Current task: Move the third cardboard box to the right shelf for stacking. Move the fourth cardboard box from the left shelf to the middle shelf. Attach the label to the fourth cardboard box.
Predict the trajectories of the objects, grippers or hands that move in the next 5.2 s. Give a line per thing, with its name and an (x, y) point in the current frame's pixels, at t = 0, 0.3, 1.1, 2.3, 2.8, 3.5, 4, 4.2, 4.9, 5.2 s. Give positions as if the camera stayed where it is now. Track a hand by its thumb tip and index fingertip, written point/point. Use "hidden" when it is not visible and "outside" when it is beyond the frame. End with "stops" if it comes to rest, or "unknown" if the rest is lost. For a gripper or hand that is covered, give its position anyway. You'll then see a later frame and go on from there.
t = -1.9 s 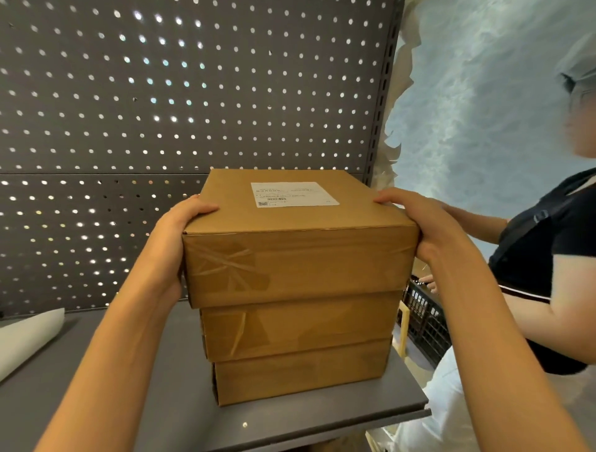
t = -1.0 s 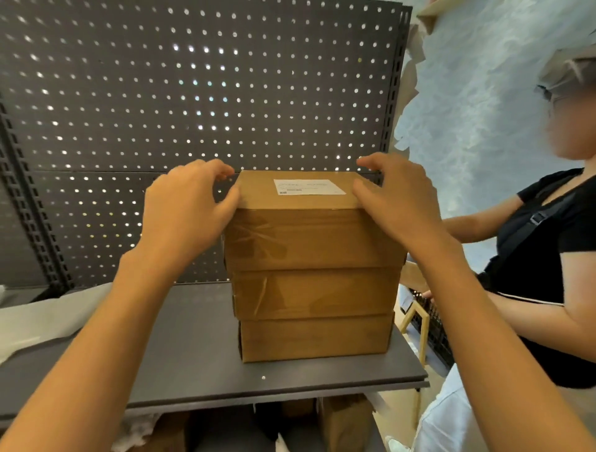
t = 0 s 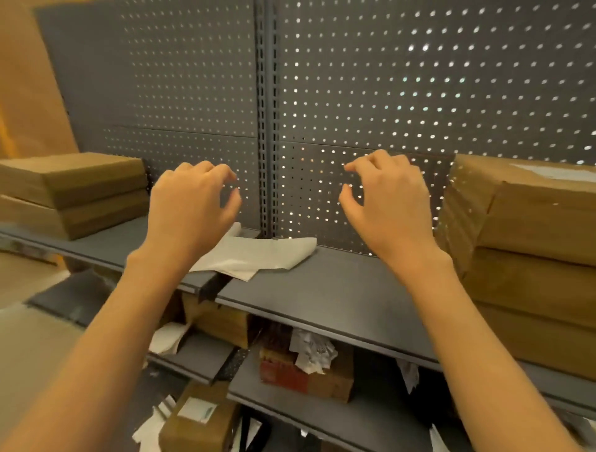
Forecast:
flat brown cardboard box: (70, 177) (70, 177) (70, 177) (50, 175) (45, 162) (114, 180) (132, 212) stops
left hand: (236, 184)/(228, 174) (94, 181)/(91, 174) outside (19, 156)/(31, 161) (16, 146)/(26, 149) (78, 166)/(88, 167) (96, 199)/(102, 197) (101, 202)/(108, 199) (104, 202)/(108, 190) (115, 197)/(121, 189)
right hand: (351, 184)/(354, 174) (208, 177)/(215, 173) (62, 167)/(71, 166) (56, 165)/(92, 163) (58, 160)/(71, 157) (134, 176)/(154, 171) (156, 212)/(186, 206) (159, 216)/(188, 210) (168, 213)/(193, 209) (179, 215)/(192, 206)

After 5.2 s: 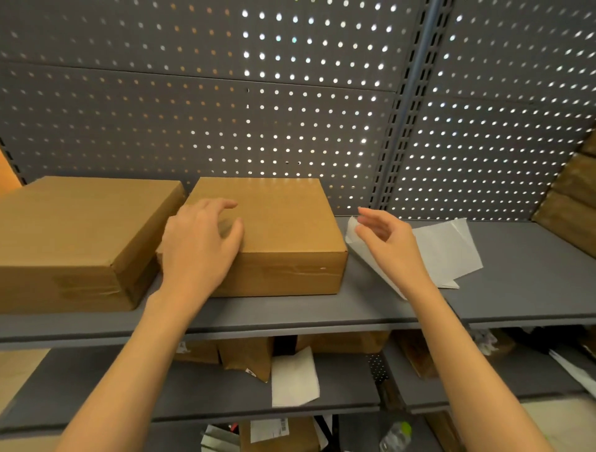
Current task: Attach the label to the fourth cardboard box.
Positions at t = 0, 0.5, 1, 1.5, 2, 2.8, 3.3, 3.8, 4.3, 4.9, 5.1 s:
printed shipping label: hidden hidden (407, 264) (412, 267) (424, 226) (399, 212) (414, 221) (439, 230) (435, 238) (434, 238) (428, 240)
folded strip of shipping labels: (449, 284) (449, 284) (449, 284) (462, 270) (505, 254) (501, 255) (514, 256) (549, 249) (543, 250) (540, 246) (533, 248)
long white backing paper: (433, 252) (466, 247) (524, 251) stops
left hand: (240, 214)/(233, 197) (342, 230)/(337, 223) (391, 238)/(386, 227) (403, 235)/(397, 223) (416, 223)/(415, 225) (382, 202)/(392, 191) (402, 208)/(400, 197) (453, 204)/(447, 181) (451, 201)/(450, 184) (444, 200)/(441, 191) (440, 200)/(435, 196)
right hand: (358, 224)/(358, 205) (415, 248)/(406, 223) (418, 249)/(404, 243) (404, 267)/(406, 264) (431, 214)/(423, 211) (432, 189)/(408, 194) (450, 179)/(416, 199) (441, 178)/(417, 190) (431, 184)/(415, 191) (424, 192)/(415, 189) (420, 194)/(412, 189)

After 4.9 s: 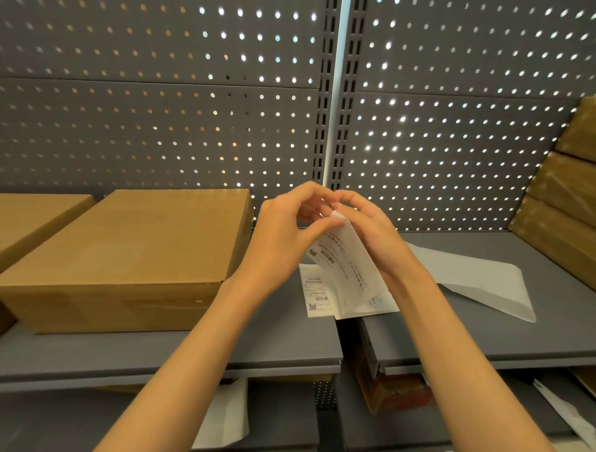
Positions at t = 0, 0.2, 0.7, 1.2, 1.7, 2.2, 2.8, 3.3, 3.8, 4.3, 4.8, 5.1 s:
printed shipping label: (345, 261) (340, 263) (326, 266) (328, 243) (324, 220) (313, 188) (227, 121) (231, 154) (218, 170) (150, 171) (161, 206) (164, 225)
folded strip of shipping labels: (352, 303) (354, 304) (361, 302) (353, 300) (348, 295) (343, 289) (337, 281) (321, 286) stops
left hand: (344, 216)/(341, 205) (341, 217)/(337, 212) (338, 209)/(337, 212) (333, 194)/(334, 198) (316, 172)/(317, 175) (277, 128)/(275, 131) (182, 65)/(180, 68) (193, 107)/(189, 104) (169, 131)/(163, 122) (99, 135)/(90, 131) (125, 178)/(119, 162) (134, 200)/(126, 185)
right hand: (330, 206)/(321, 202) (327, 208)/(321, 201) (331, 208)/(328, 205) (328, 213)/(324, 210) (331, 221)/(324, 220) (325, 229)/(327, 229) (321, 218)/(315, 216) (334, 178)/(327, 180) (258, 152)/(267, 142) (177, 156)/(179, 144) (175, 192)/(179, 183) (177, 211)/(180, 202)

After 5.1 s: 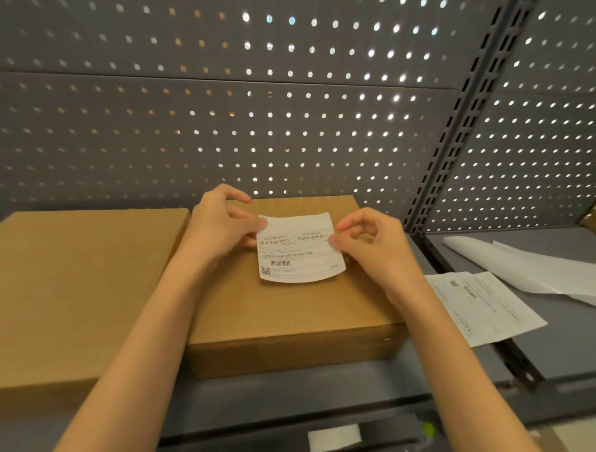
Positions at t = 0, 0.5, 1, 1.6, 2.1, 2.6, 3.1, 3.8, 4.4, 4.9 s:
printed shipping label: (299, 248) (300, 257) (298, 259) (298, 259) (294, 274) (296, 259) (294, 250) (297, 258) (297, 266) (299, 263)
left hand: (263, 221)/(250, 203) (269, 228)/(258, 206) (270, 229)/(261, 207) (266, 225)/(253, 202) (290, 245)/(297, 218) (270, 245)/(269, 222) (293, 272)/(299, 232) (273, 358)/(279, 289) (245, 305)/(240, 255) (219, 294)/(192, 260)
right hand: (327, 236)/(334, 227) (328, 241)/(330, 235) (330, 245)/(321, 237) (339, 240)/(317, 237) (288, 239)/(280, 221) (319, 239)/(314, 225) (291, 270)/(287, 242) (292, 308)/(281, 258) (349, 298)/(331, 256) (385, 284)/(397, 260)

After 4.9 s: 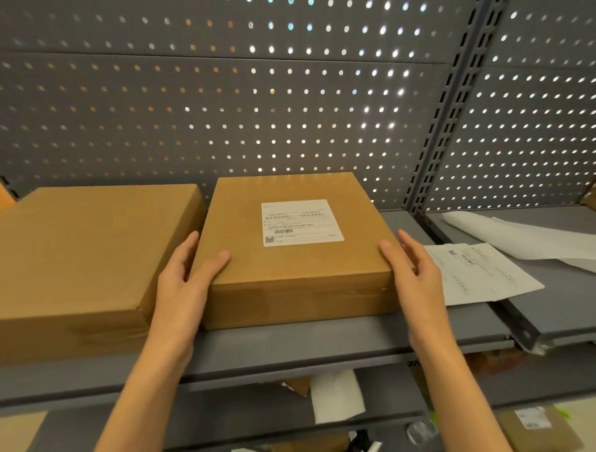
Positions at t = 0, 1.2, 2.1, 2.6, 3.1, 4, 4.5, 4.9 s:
flat brown cardboard box: (296, 248) (491, 183) outside outside outside outside outside outside
printed shipping label: (301, 222) (517, 151) outside outside outside outside outside hidden
left hand: (227, 248)/(201, 222) (390, 188)/(356, 135) outside outside outside outside outside outside
right hand: (382, 239)/(394, 222) outside outside outside outside outside outside outside

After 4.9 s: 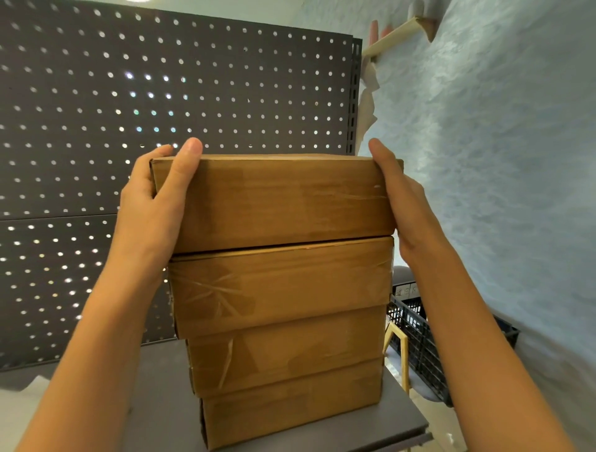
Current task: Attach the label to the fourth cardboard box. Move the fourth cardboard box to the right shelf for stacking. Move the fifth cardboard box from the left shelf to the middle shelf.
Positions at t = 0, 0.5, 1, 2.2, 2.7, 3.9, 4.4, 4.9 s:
left hand: (192, 137)/(180, 137) (195, 220)/(133, 164) (80, 345)/(70, 327) unknown
right hand: (369, 142)/(363, 164) (375, 206)/(404, 170) (242, 314)/(251, 279) outside outside outside outside outside

